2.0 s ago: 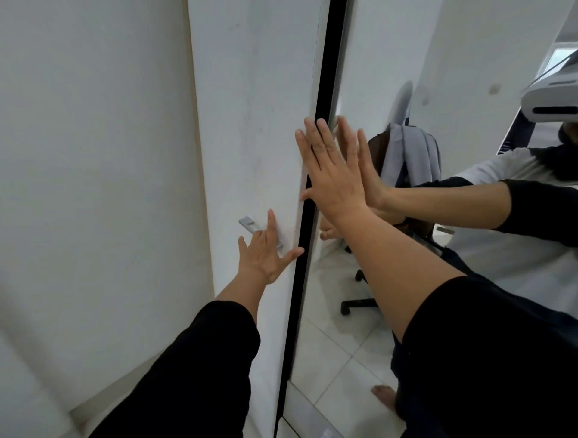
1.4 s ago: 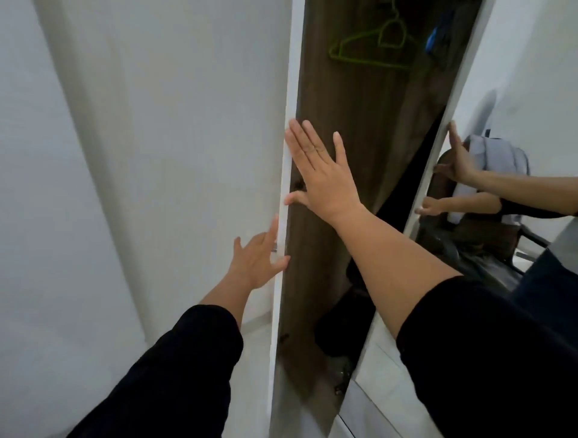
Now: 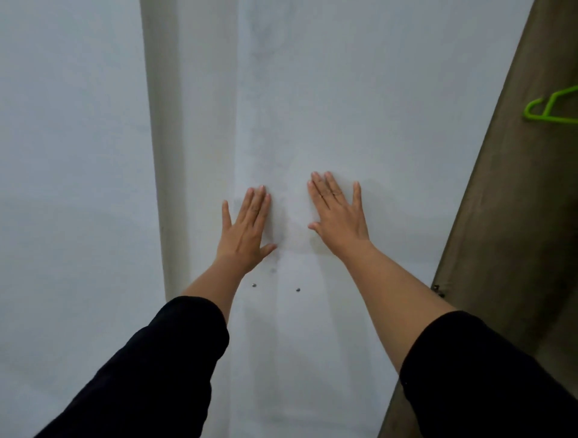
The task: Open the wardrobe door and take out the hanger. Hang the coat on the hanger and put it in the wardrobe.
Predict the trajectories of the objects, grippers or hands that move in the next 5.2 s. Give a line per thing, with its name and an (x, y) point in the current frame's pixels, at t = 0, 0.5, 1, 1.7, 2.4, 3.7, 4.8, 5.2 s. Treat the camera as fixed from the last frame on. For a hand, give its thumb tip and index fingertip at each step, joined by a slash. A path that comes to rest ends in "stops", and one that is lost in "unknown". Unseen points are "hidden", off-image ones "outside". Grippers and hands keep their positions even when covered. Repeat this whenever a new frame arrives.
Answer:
white wardrobe door: (348, 203) (332, 197) (364, 151) (426, 115) stops
green plastic hanger: (558, 107) (558, 107) (558, 107) (558, 107) outside (505, 85) (117, 184) outside
left hand: (276, 242)/(263, 191) (294, 220)/(288, 181) (466, 145)/(465, 94) outside outside (412, 127)/(419, 57) outside unknown
right hand: (309, 221)/(312, 176) (349, 205)/(356, 166) outside outside outside (512, 142)/outside (36, 155)/outside outside

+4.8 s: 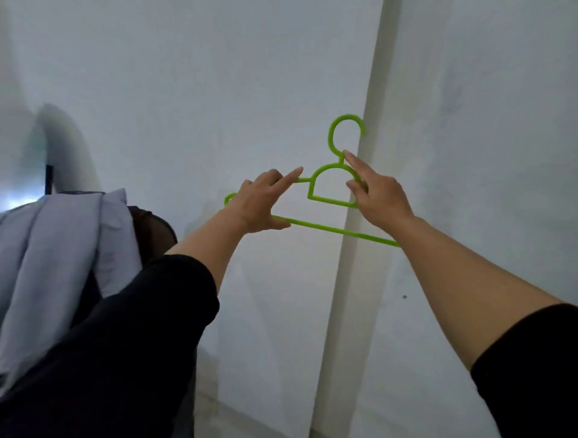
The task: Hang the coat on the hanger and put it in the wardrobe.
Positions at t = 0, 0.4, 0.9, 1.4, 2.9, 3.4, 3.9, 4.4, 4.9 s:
green plastic hanger: (331, 194) (241, 188) (181, 193) (169, 192) (55, 178) (16, 162) (47, 173) (27, 174) (65, 156)
grey and navy jacket: (59, 266) (59, 266) (59, 266) (84, 237) outside outside outside outside outside
left hand: (288, 222)/(297, 165) (148, 224)/(146, 187) (85, 229)/(82, 206) (110, 209)/(107, 201) outside outside outside (1, 185)/outside (25, 221)/(37, 222)
right hand: (348, 178)/(343, 148) (269, 184)/(244, 171) (194, 196)/(190, 177) (165, 194)/(171, 179) (7, 207)/(25, 183) outside/(8, 195) (3, 191)/(56, 207) (6, 217)/(44, 214) (69, 188)/(68, 196)

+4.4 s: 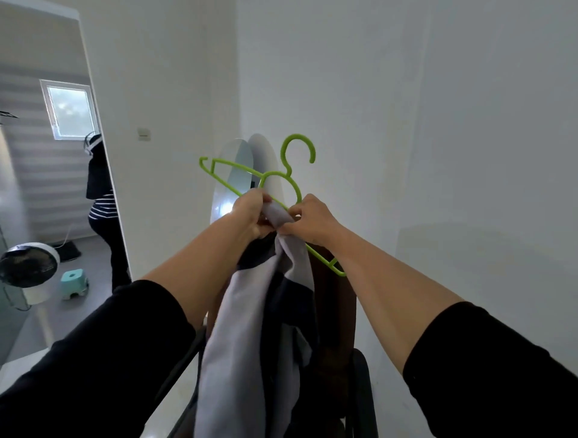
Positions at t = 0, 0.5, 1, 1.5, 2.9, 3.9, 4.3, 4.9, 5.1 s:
green plastic hanger: (275, 192) (302, 177) (315, 190) (323, 180) (358, 225) (298, 207) (283, 224) (269, 226) (276, 230)
grey and navy jacket: (262, 321) (286, 312) (272, 317) (276, 313) (249, 325) (249, 284) (242, 295) (233, 298) (235, 299)
left hand: (272, 204)/(272, 203) (281, 233)/(284, 233) (293, 193)/(293, 197) (290, 192)/(288, 199) (268, 197)/(271, 198) (321, 170)/(308, 170) (295, 186)/(292, 185) (284, 189)/(278, 188) (291, 191)/(284, 190)
right hand: (275, 230)/(293, 228) (314, 206)/(316, 214) (296, 222)/(316, 206) (313, 217)/(322, 223) (373, 209)/(366, 188) (314, 199)/(318, 184) (315, 247)/(308, 249) (281, 269)/(281, 274) (275, 270)/(278, 275)

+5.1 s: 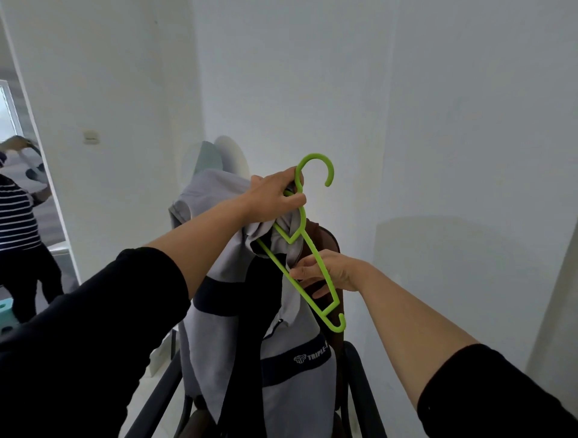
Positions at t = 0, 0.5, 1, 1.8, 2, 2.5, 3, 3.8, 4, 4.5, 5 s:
green plastic hanger: (289, 233) (274, 244) (280, 221) (267, 178) (314, 157) outside outside hidden hidden hidden hidden
grey and navy jacket: (253, 307) (257, 317) (279, 318) (279, 292) (312, 281) (502, 318) outside outside outside hidden hidden
left hand: (301, 193)/(296, 192) (291, 207)/(284, 206) (284, 188)/(276, 186) (278, 149)/(262, 133) (290, 143)/(284, 148) (476, 186)/(466, 99) outside outside unknown
right hand: (288, 273)/(288, 278) (337, 242)/(333, 249) (326, 195)/(323, 203) (321, 168)/(333, 179) (375, 145)/(389, 158) outside outside unknown

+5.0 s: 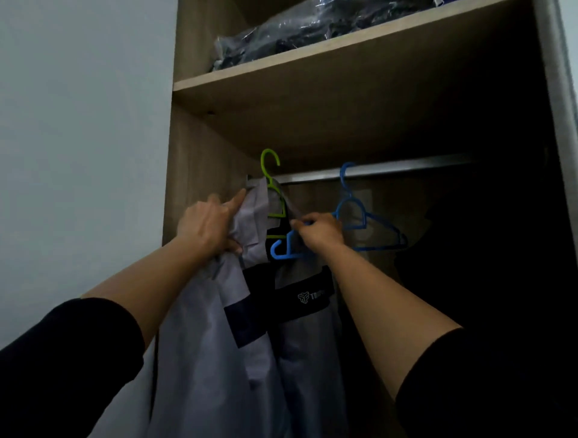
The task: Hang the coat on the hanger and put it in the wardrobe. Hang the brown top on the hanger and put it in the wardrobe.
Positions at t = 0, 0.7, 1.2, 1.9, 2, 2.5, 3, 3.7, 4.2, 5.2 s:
green plastic hanger: (275, 210) (292, 224) (292, 187) (292, 187) (292, 187) hidden hidden hidden hidden hidden
blue plastic hanger: (350, 223) (352, 211) (301, 248) outside outside hidden hidden hidden hidden hidden
grey and navy jacket: (253, 321) (268, 325) (274, 430) (274, 430) (274, 430) (274, 430) hidden hidden hidden hidden
left hand: (246, 246)/(245, 185) (260, 257)/(264, 201) (264, 171)/(266, 186) (63, 158)/(85, 203) outside unknown
right hand: (291, 219)/(297, 224) (310, 246)/(302, 241) (259, 309)/(252, 295) (171, 377)/(162, 416) (147, 385)/outside unknown

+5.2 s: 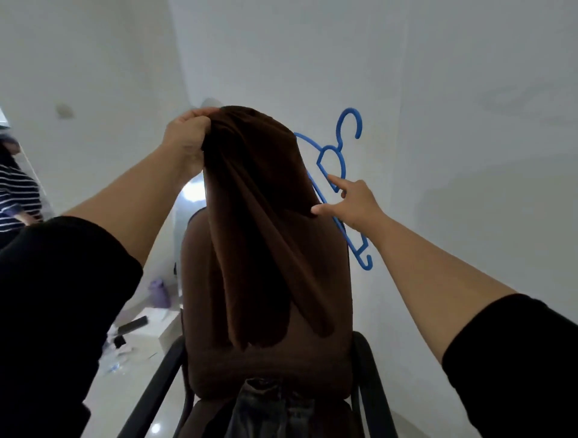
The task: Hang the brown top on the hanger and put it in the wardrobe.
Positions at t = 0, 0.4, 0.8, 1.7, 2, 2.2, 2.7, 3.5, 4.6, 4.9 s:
blue plastic hanger: (330, 176) (269, 167) (206, 165) (303, 133) (294, 128) (290, 131) (321, 120) (339, 128) (369, 221) (357, 230)
brown top: (262, 221) (203, 313) (239, 372) (291, 352) (300, 355) (292, 373) (315, 363) (319, 374) (241, 382) (242, 387)
left hand: (211, 134)/(222, 114) (128, 160)/(138, 147) (195, 252)/(205, 231) (246, 175)/(254, 159) (253, 183)/(274, 180) (264, 210)/(267, 219) (273, 270)/(278, 249) (268, 284)/(269, 272) (218, 237)/(228, 230) (227, 224)/(225, 225)
right hand: (309, 207)/(328, 174) (260, 203)/(267, 210) (212, 211)/(217, 207) (269, 210)/(292, 174) (291, 196)/(291, 186) (302, 191)/(303, 189) (325, 175)/(324, 172) (322, 186)/(334, 184) (420, 198)/(384, 186) (405, 208)/(372, 193)

